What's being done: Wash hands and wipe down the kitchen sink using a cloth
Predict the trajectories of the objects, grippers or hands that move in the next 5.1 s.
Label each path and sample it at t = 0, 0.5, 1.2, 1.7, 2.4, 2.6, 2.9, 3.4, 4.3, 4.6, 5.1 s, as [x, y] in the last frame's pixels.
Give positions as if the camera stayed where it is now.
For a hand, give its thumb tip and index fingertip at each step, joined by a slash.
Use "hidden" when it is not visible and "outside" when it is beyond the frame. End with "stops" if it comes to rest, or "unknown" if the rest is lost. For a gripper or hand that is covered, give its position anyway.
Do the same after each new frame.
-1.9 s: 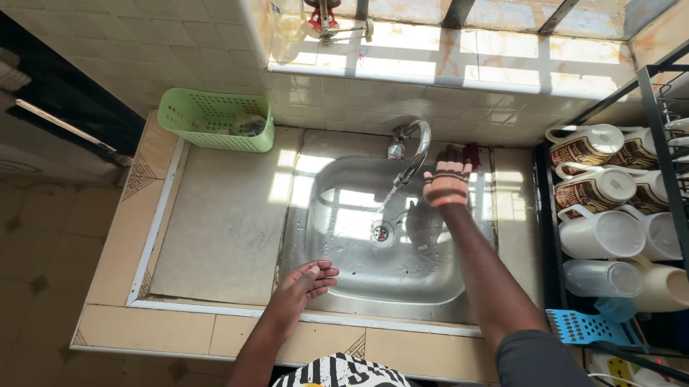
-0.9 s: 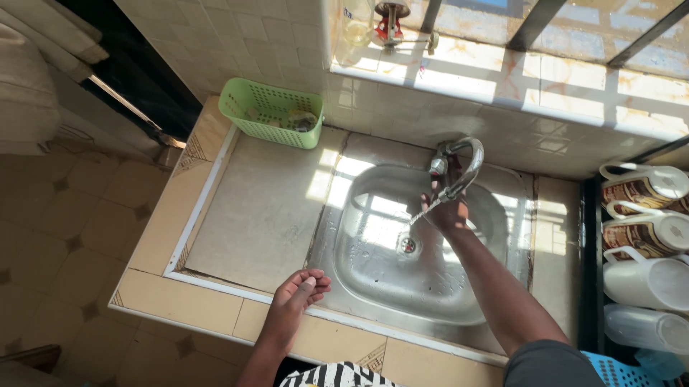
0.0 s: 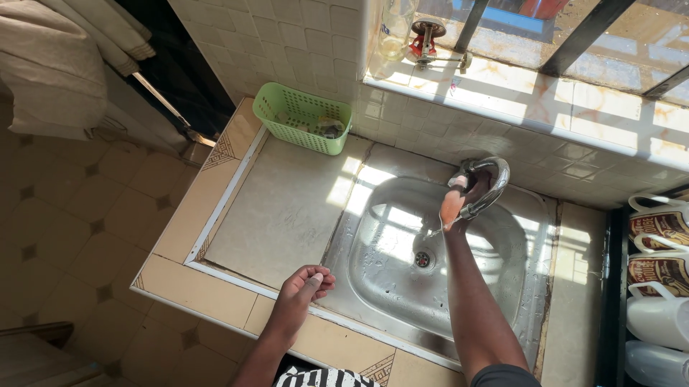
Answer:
pink cloth: [476, 182] [479, 181] [404, 163] [365, 176] [346, 204] [337, 259] [355, 267] [331, 252] [319, 287] [357, 307] [355, 307]
left hand: [319, 277]/[328, 276] [301, 287]/[310, 286] [286, 289]/[294, 288] [272, 300]/[281, 299] [250, 331]/[261, 325] [263, 324]/[273, 315] [262, 325]/[271, 316] [259, 318]/[267, 311] [251, 324]/[259, 317] [251, 329]/[256, 321] [270, 327]/[278, 319]
right hand: [461, 179]/[478, 170] [468, 194]/[484, 188] [395, 186]/[408, 175] [372, 180]/[366, 182] [348, 215]/[345, 222] [338, 264]/[337, 261] [353, 272]/[353, 269] [330, 259]/[328, 255] [328, 301]/[326, 293] [363, 318]/[364, 308] [366, 316]/[369, 306]

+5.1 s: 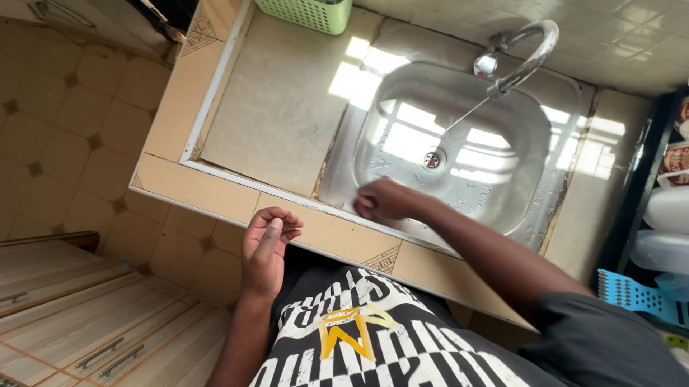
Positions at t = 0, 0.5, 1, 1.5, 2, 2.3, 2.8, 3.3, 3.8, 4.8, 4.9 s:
pink cloth: [362, 204] [383, 211] [426, 226] [427, 225] [435, 228] [458, 203] [517, 216] [499, 252] [476, 240] [433, 181] [437, 170]
left hand: [276, 218]/[283, 211] [284, 223]/[290, 216] [296, 228]/[302, 221] [307, 214]/[312, 208] [310, 201]/[316, 195] [308, 201]/[314, 195] [305, 207]/[310, 200] [304, 209]/[310, 202] [291, 212]/[297, 204] [277, 210]/[282, 203] [275, 212]/[279, 204]
right hand: [372, 213]/[376, 203] [399, 220]/[400, 212] [433, 230]/[428, 227] [426, 236]/[425, 232] [431, 235]/[431, 223] [456, 203]/[458, 194] [518, 232]/[512, 225] [499, 261]/[495, 252] [477, 256]/[473, 246] [435, 175]/[441, 178] [442, 172]/[447, 175]

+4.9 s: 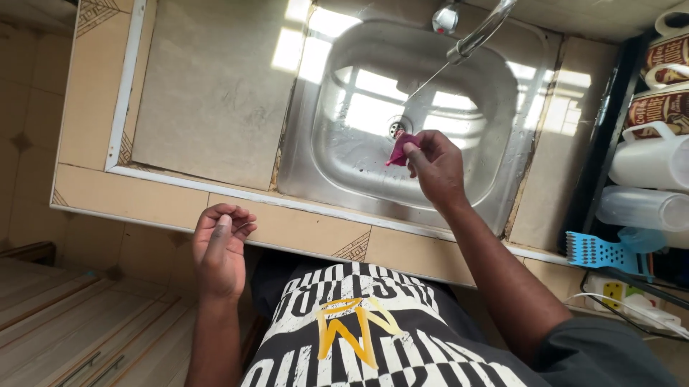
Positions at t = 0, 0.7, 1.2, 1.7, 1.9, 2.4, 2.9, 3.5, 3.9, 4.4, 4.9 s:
pink cloth: [402, 149] [469, 226] [503, 145] [527, 58] [515, 50] [438, 56] [354, 94] [327, 108] [330, 104] [319, 138] [322, 161]
left hand: [225, 222]/[230, 212] [238, 223]/[244, 213] [237, 222]/[244, 215] [212, 240]/[218, 231] [221, 233]/[228, 225] [208, 239]/[213, 232] [202, 235]/[209, 227] [202, 229]/[209, 223] [207, 215]/[213, 209] [217, 207]/[223, 201] [214, 212]/[219, 205]
right hand: [407, 152]/[412, 154] [472, 223]/[481, 224] [508, 142]/[514, 140] [509, 81]/[518, 63] [493, 89]/[501, 61] [434, 52]/[441, 38] [376, 95]/[375, 83] [336, 113]/[335, 116] [333, 106]/[335, 105] [320, 139]/[322, 138] [321, 162]/[324, 162]

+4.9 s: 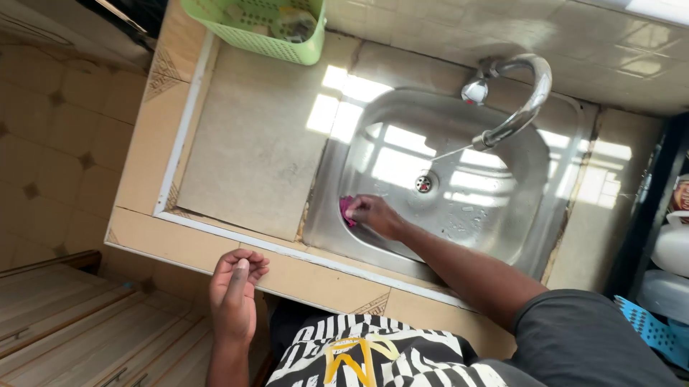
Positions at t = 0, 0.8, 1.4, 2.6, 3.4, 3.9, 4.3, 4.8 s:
pink cloth: [348, 211] [349, 209] [361, 208] [431, 251] [372, 242] [396, 243] [436, 253] [447, 253]
left hand: [243, 264]/[248, 257] [208, 293]/[217, 283] [208, 317]/[216, 305] [210, 330]/[219, 315] [196, 344]/[204, 329] [210, 349]/[217, 335] [213, 351]/[220, 337] [233, 340]/[240, 326]
right hand: [347, 211]/[349, 211] [352, 207]/[350, 211] [364, 205]/[365, 212] [427, 244]/[424, 249] [371, 242]/[386, 242] [399, 247]/[411, 246] [428, 251]/[438, 253] [437, 250]/[445, 250]

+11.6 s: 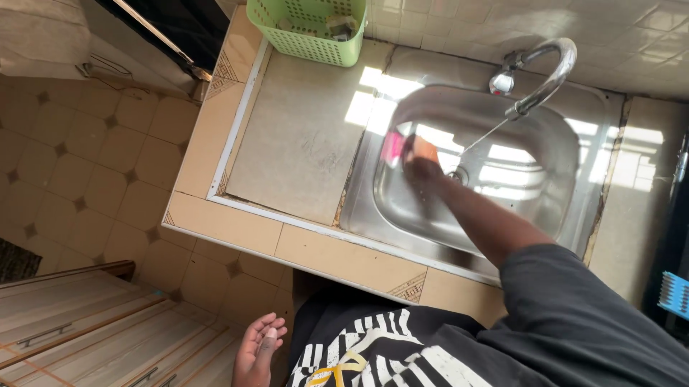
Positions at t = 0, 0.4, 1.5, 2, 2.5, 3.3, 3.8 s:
pink cloth: [393, 146] [422, 129] [397, 214] [472, 152] [447, 139] [476, 159] [478, 173]
left hand: [272, 333]/[274, 317] [280, 333]/[282, 317] [285, 339]/[287, 322] [282, 336]/[284, 320] [303, 329]/[305, 312] [308, 321]/[311, 305] [295, 326]/[298, 311]
right hand: [410, 149]/[407, 148] [428, 142]/[422, 136] [408, 208]/[403, 212] [481, 153]/[483, 157] [454, 138]/[462, 145] [485, 161]/[482, 163] [496, 171]/[485, 172]

